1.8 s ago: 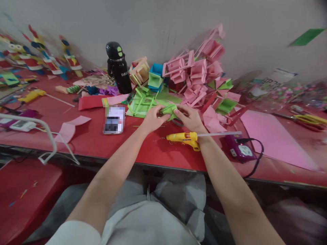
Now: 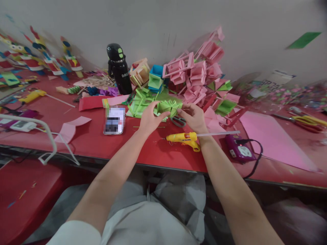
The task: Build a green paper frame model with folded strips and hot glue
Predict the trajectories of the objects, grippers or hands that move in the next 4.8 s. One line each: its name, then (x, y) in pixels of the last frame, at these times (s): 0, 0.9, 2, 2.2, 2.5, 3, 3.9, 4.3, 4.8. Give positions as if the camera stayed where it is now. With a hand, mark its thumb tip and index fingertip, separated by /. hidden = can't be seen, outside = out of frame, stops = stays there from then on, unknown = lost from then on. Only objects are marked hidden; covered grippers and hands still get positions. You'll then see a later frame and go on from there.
left hand: (169, 112)/(161, 104) (163, 110)/(157, 108) stops
right hand: (177, 110)/(180, 110) (177, 111)/(182, 111) (177, 110)/(184, 113) (176, 110)/(184, 113) (176, 111)/(182, 112) (179, 109)/(180, 104) (180, 109)/(180, 108) (174, 113)/(176, 113) (173, 113)/(173, 114)

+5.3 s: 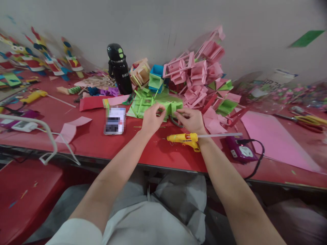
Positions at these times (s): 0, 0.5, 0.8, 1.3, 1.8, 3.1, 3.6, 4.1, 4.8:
left hand: (164, 112)/(165, 111) (167, 111)/(167, 111) (169, 112)/(167, 111) (168, 112)/(168, 112) (167, 113)/(167, 113) (163, 114)/(164, 110) (161, 111)/(164, 110) (159, 111)/(159, 108) (156, 111)/(157, 107)
right hand: (174, 113)/(173, 114) (174, 116)/(170, 114) (174, 119)/(168, 112) (173, 120)/(167, 112) (172, 121)/(166, 114) (183, 111)/(183, 102) (183, 111)/(183, 103) (181, 113)/(182, 102) (181, 112)/(183, 105)

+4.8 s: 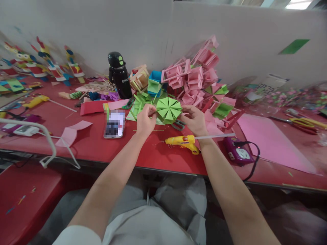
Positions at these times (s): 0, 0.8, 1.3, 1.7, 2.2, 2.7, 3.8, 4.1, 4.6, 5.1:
long pleated green paper chain: (169, 110) (166, 109) (168, 109) (169, 109) (173, 107) (173, 103) (172, 111) (170, 111) (172, 112) (177, 112)
left hand: (155, 114)/(155, 111) (153, 115)/(152, 109) (156, 117)/(155, 111) (160, 120)/(159, 110) (166, 126)/(165, 111) (155, 113)/(156, 101) (161, 116)/(156, 114) (156, 111)/(153, 109) (164, 122)/(158, 120) (146, 102)/(148, 102)
right hand: (178, 116)/(181, 109) (174, 117)/(175, 115) (177, 115)/(173, 113) (181, 114)/(178, 115) (184, 113)/(181, 112) (185, 115)/(182, 109) (184, 109)/(183, 108) (181, 110)/(179, 114) (178, 109)/(178, 111) (172, 112)/(171, 111)

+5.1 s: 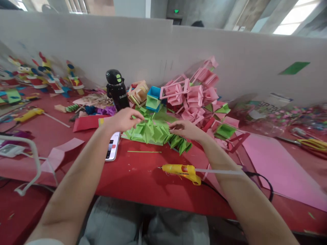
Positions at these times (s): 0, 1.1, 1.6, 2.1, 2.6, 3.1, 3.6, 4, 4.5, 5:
small folded green paper piece: (142, 118) (154, 106) (188, 126) (192, 126) (199, 124) (197, 128) (199, 130) (193, 134) (207, 157) (207, 172)
small folded green paper piece: hidden hidden hidden hidden hidden (145, 129) (162, 132) (173, 135) (168, 133) (167, 134)
left hand: (142, 122)/(145, 121) (149, 106)/(147, 106) (187, 131)/(180, 133) (172, 129)/(170, 131) (142, 138)/(139, 136) (142, 126)/(138, 127) (158, 131)/(155, 126) (171, 136)/(168, 132) (164, 133)/(165, 126) (165, 135)/(165, 126)
right hand: (170, 132)/(168, 129) (186, 123)/(185, 122) (187, 137)/(184, 120) (187, 134)/(189, 118) (198, 126)/(200, 120) (201, 124)/(202, 124) (196, 127)/(198, 125) (191, 132)/(196, 127) (199, 147)/(195, 150) (193, 153)/(193, 156)

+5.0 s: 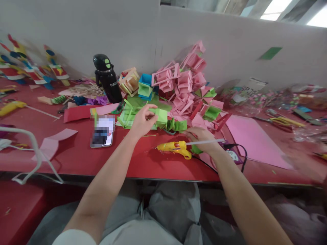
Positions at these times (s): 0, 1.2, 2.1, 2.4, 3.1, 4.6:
yellow hot glue gun: (175, 148) (186, 121) (182, 121) (181, 123) (167, 148) (169, 142)
small folded green paper piece: (197, 148) hidden hidden hidden hidden (198, 131)
left hand: (159, 117)/(158, 109) (159, 125)/(162, 113) (159, 126)/(162, 112) (158, 124)/(160, 111) (156, 122)/(157, 110) (156, 122)/(157, 110)
right hand: (184, 133)/(185, 136) (179, 127)/(179, 124) (177, 127)/(177, 128) (177, 129)/(178, 132) (168, 155)/(168, 151) (199, 123)/(194, 118)

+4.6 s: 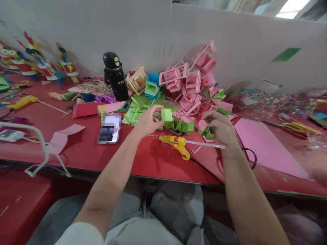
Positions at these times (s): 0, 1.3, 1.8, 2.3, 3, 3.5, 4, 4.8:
small folded green paper piece: (206, 133) (172, 115) (171, 115) (170, 115) (167, 112) stops
right hand: (207, 125)/(203, 119) (174, 109)/(175, 107) (170, 111)/(173, 108) (170, 111)/(173, 109) (165, 114)/(163, 111) (164, 114)/(164, 115) (165, 114)/(165, 116) (164, 115)/(164, 111)

